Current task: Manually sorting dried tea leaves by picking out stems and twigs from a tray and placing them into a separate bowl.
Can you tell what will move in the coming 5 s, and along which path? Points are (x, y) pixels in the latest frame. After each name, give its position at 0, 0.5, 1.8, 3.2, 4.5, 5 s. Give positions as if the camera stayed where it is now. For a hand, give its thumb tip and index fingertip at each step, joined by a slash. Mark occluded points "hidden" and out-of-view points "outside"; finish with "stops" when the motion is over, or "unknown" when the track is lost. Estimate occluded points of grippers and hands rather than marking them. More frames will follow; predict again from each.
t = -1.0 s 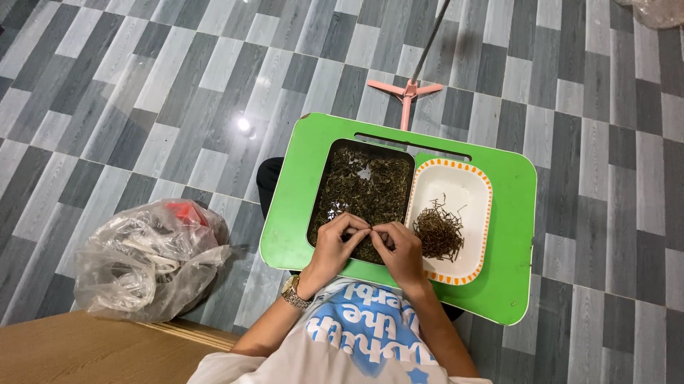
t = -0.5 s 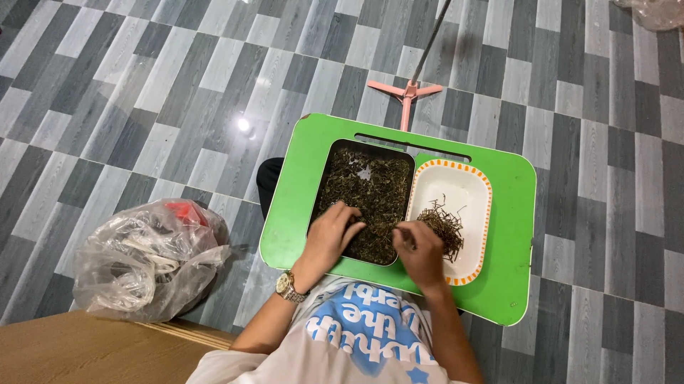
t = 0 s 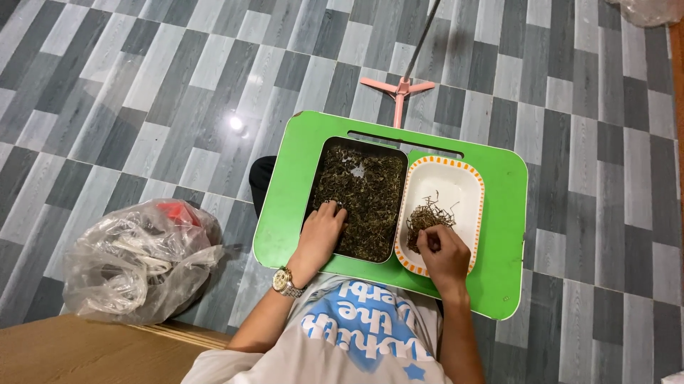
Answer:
left hand: (344, 227)/(342, 219) (341, 225)/(342, 217) (350, 223)/(349, 224) (354, 223)/(353, 222) (364, 234)/(355, 215) (357, 217)/(353, 215)
right hand: (422, 232)/(424, 238) (383, 228)/(388, 219) (357, 228)/(358, 216) (360, 224)/(356, 219) (416, 147)/(424, 142) unknown

